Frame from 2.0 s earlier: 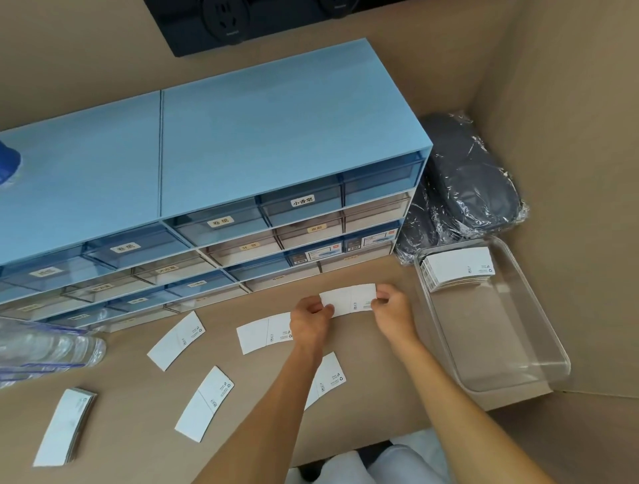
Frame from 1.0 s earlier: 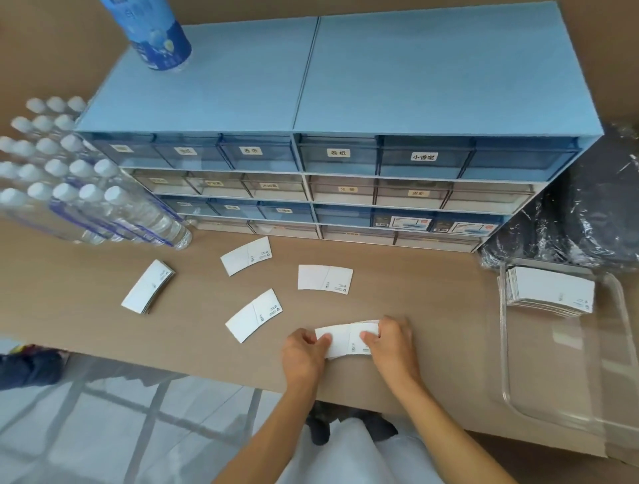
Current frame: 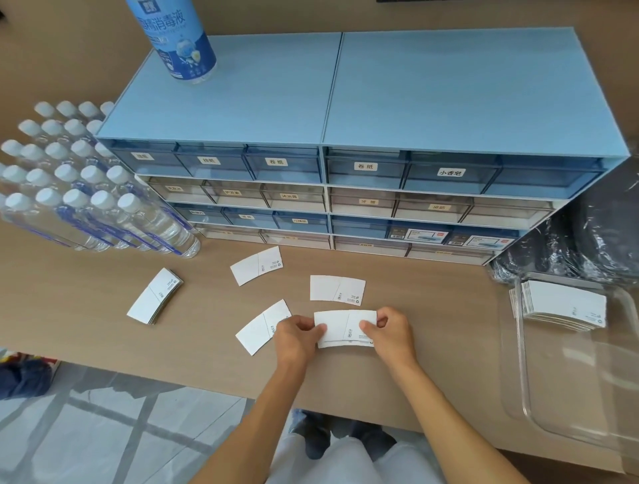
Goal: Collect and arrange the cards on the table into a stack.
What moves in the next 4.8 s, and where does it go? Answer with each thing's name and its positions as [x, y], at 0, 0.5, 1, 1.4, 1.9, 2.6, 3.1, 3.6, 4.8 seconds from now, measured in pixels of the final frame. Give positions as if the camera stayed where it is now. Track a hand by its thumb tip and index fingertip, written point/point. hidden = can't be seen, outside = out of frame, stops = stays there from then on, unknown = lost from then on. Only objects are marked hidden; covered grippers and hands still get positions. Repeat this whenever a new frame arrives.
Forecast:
white curved card (top of gathered stack): [345, 327] [334, 290] [331, 286] [289, 288] [259, 323] [260, 315] [248, 265] [254, 268] [353, 319]
left hand: [323, 326]/[317, 328] [315, 284]/[306, 286] [312, 286]/[303, 284] [270, 293]/[263, 300] [246, 337]/[237, 347] [243, 324]/[233, 326] [232, 268]/[225, 274] [238, 276]/[233, 277] [331, 325]/[323, 319]
right hand: [363, 327]/[371, 330] [352, 288]/[363, 293] [346, 290]/[359, 284] [309, 281]/[310, 283] [280, 305]/[287, 306] [275, 304]/[276, 299] [265, 257]/[265, 261] [270, 261]/[269, 261] [374, 327]/[376, 316]

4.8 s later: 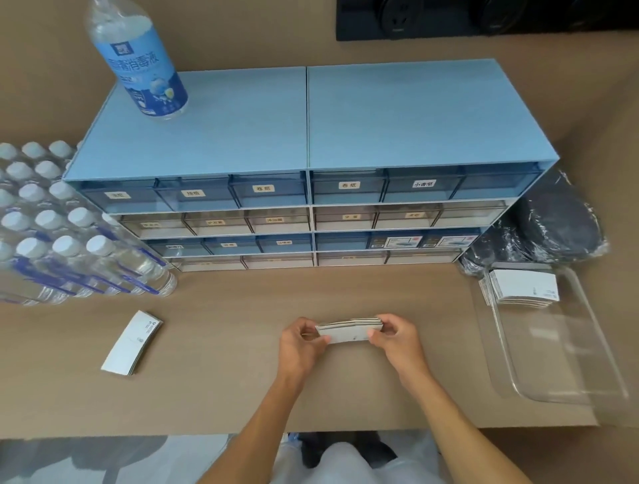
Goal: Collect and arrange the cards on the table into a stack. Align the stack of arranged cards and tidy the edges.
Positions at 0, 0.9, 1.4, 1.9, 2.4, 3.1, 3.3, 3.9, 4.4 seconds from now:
white curved card (top of gathered stack): [349, 330] [350, 336] [351, 336] [350, 336] [350, 336] [339, 319] [332, 316] [271, 321] [176, 333]
left hand: [328, 340]/[320, 336] [321, 330]/[330, 345] [319, 329]/[336, 344] [319, 330]/[340, 332] [320, 329]/[339, 329] [324, 329]/[329, 317] [311, 325]/[316, 314] [253, 336]/[251, 338] [163, 352]/[156, 358]
right hand: [369, 335]/[369, 324] [378, 329]/[372, 334] [378, 326]/[369, 334] [380, 328]/[366, 335] [381, 329]/[365, 332] [369, 310]/[361, 312] [356, 313]/[350, 303] [291, 305]/[288, 304] [193, 312]/[193, 311]

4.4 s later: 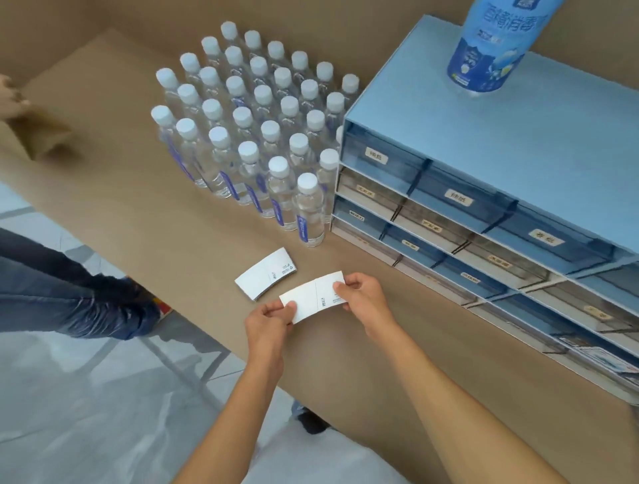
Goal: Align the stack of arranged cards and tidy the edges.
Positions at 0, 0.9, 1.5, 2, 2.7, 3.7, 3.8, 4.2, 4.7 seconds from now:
white curved card (top of gathered stack): [313, 296] [261, 274] [277, 279] [393, 326] [486, 397] [487, 403] [486, 401] stops
left hand: [295, 305]/[287, 307] [242, 282]/[237, 288] [260, 283]/[258, 287] [378, 323]/[370, 315] [457, 398]/[463, 379] [468, 376]/[477, 383] [464, 372]/[469, 378] [460, 372]/[471, 382] [456, 373]/[467, 395]
right hand: [336, 286]/[337, 286] [278, 260]/[287, 261] [292, 271]/[293, 265] [413, 332]/[415, 322] [501, 427]/[520, 405] [521, 407]/[509, 398] stops

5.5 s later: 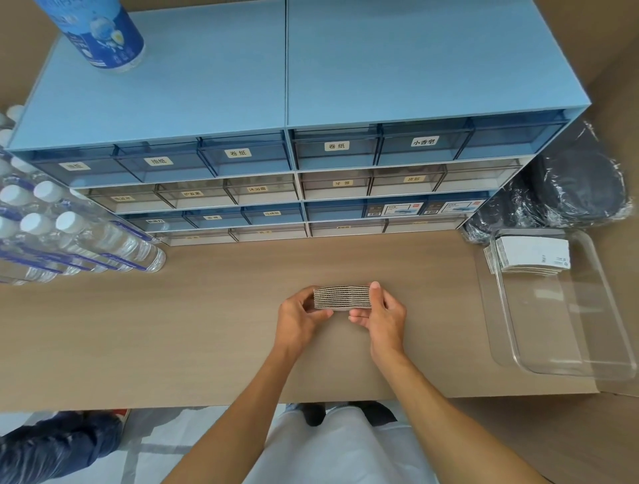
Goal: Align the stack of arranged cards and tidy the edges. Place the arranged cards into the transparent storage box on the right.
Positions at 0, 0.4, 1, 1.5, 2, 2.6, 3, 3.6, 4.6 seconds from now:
white curved card (top of gathered stack): [342, 297] [348, 293] [405, 280] [523, 273] [527, 291] [541, 288] [573, 291] [542, 286] [532, 285]
left hand: [332, 314]/[330, 293] [334, 304]/[331, 289] [394, 288]/[380, 283] [518, 282]/[501, 276] [529, 299]/[511, 288] [548, 302]/[534, 299] [584, 299]/[582, 310] [551, 293]/[552, 301] [542, 288]/[541, 303]
right hand: [373, 284]/[361, 291] [369, 291]/[361, 286] [430, 279]/[423, 274] [554, 283]/[535, 271] [550, 300]/[533, 292] [563, 294]/[543, 289] [587, 293]/[558, 297] [547, 285]/[533, 294] [544, 287]/[532, 300]

